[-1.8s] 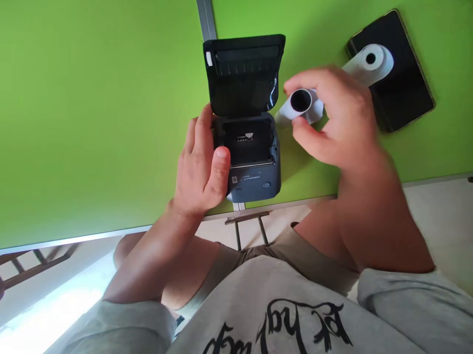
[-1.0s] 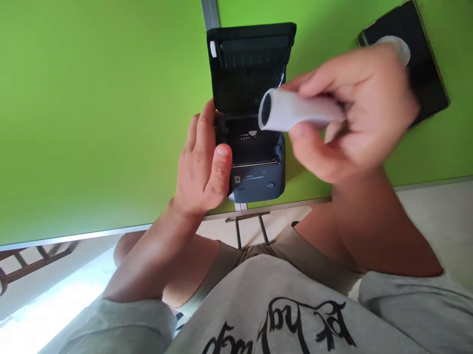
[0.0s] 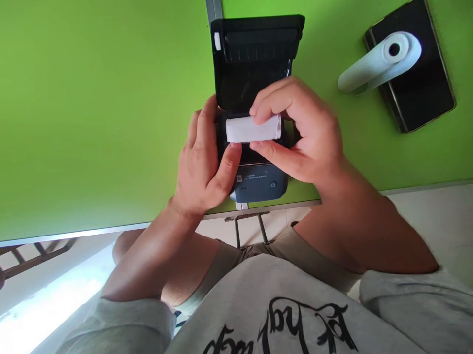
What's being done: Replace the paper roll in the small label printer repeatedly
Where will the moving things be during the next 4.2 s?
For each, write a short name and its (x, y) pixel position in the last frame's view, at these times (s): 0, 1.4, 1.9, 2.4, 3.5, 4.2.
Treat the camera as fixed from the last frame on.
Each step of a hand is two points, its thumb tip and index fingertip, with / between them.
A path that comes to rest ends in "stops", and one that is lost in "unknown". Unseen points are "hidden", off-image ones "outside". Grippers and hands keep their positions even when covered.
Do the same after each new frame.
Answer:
small dark label printer with hinged lid: (256, 148) (252, 130) (254, 130) (254, 146) (253, 151) (252, 153)
white paper roll with wide black core: (253, 129) (251, 150) hidden hidden (260, 179) (260, 179)
left hand: (240, 148)/(232, 98) (258, 172)/(214, 80) unknown
right hand: (254, 140)/(261, 133) (268, 165)/(267, 167) (294, 114)/(300, 68) (306, 97)/(292, 76) (262, 152)/(249, 130) (258, 153)/(250, 152)

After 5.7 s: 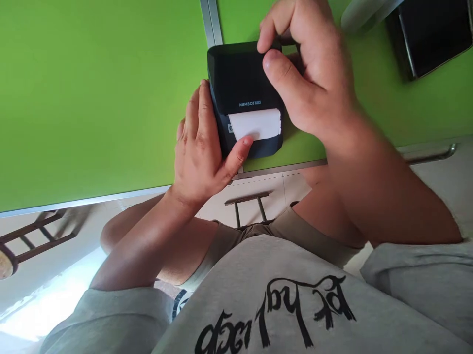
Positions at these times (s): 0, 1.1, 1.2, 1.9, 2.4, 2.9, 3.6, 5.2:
small dark label printer with hinged lid: (246, 99) (243, 98) (243, 98) (244, 99) (242, 85) (243, 93) stops
white paper roll with wide black core: (256, 124) (256, 124) (256, 124) (256, 124) (256, 124) (248, 103) outside (306, 21)
left hand: (256, 143)/(207, 84) (255, 171)/(215, 87) (255, 170)/(216, 90) (257, 170)/(212, 91) (257, 170)/(215, 88) (256, 174)/(213, 92) stops
right hand: (267, 52)/(250, 61) (266, 29)/(251, 57) (273, 29)/(250, 55) (257, 98)/(251, 43) outside (246, 84)/(235, 69) unknown

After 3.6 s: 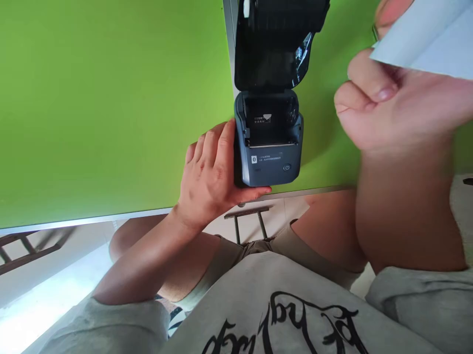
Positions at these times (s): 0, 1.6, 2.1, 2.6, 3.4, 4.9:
small dark label printer with hinged lid: (269, 123) (269, 123) (268, 122) (266, 129) (269, 133) (267, 134)
white paper roll with wide black core: (429, 37) (325, 72) stops
white paper roll with narrow core: (386, 56) (386, 56) (398, 37) (355, 62) (274, 110) (275, 158)
left hand: (273, 196)/(235, 121) (274, 197)/(237, 120) (275, 197)/(240, 117) (274, 196)/(238, 118) (274, 196)/(236, 120) (265, 185)/(262, 148)

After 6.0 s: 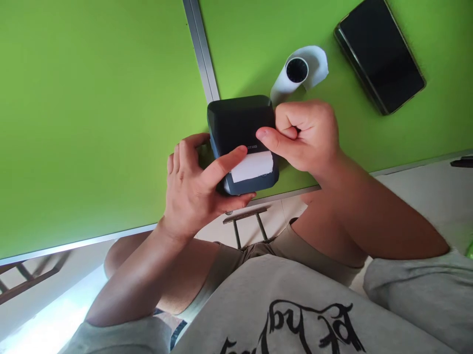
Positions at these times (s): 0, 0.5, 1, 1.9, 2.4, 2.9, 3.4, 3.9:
small dark label printer with hinged lid: (243, 144) (243, 142) (241, 143) (243, 142) (243, 145) (244, 145) (244, 132) (243, 134)
white paper roll with narrow core: (252, 166) (252, 166) (252, 166) (252, 166) (252, 166) (252, 166) (252, 166) (242, 139)
left hand: (254, 191)/(241, 146) (257, 197)/(216, 123) (252, 206)/(215, 130) (251, 200)/(218, 134) (252, 203)/(220, 138) (250, 199)/(213, 136) stops
right hand: (255, 131)/(297, 139) (251, 123)/(295, 140) (265, 102)/(303, 142) (306, 81)/(283, 121) (299, 90)/(287, 123) (288, 113)/(289, 126) (303, 97)/(286, 121) (238, 122)/(237, 128)

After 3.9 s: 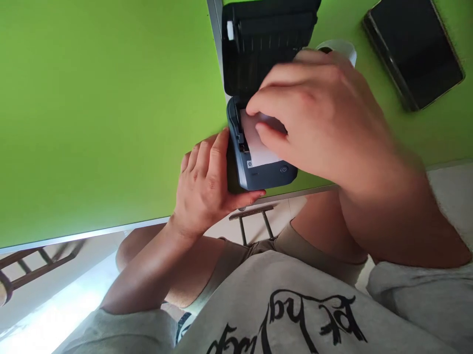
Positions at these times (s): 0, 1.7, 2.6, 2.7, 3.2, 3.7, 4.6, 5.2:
white paper roll with wide black core: (336, 51) (336, 51) (336, 51) (336, 51) (321, 88) (274, 116) (259, 122) (267, 141)
white paper roll with narrow core: (259, 134) (422, 25) (368, 54) stops
left hand: (267, 197)/(231, 128) (267, 198)/(229, 131) (267, 196)/(230, 130) (269, 199)/(229, 131) (269, 198)/(230, 132) (267, 196)/(231, 130) (267, 198)/(229, 130) (264, 198)/(260, 149)
right hand: (258, 115)/(254, 122) outside (361, 58)/outside (353, 63)/(360, 24) (293, 112)/(312, 73) (270, 128)/(248, 102) (272, 116)/(270, 122) (301, 125)/(290, 122)

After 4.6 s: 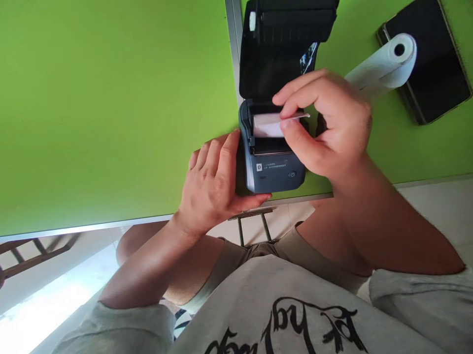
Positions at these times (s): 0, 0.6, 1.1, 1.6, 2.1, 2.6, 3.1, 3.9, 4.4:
white paper roll with wide black core: (273, 125) (277, 144) (282, 164) stops
left hand: (274, 200)/(240, 131) (270, 200)/(269, 152) (269, 200)/(268, 157) (272, 199)/(264, 142) (273, 199)/(264, 141) (271, 195)/(263, 142) (274, 201)/(255, 134) (273, 200)/(249, 132) (273, 201)/(246, 133)
right hand: (286, 120)/(284, 126) (316, 131)/(305, 128) (375, 99)/(378, 39) (280, 143)/(281, 103) (280, 138)/(276, 110) (275, 141)/(270, 114) (284, 137)/(276, 109) (309, 110)/(283, 103) unknown

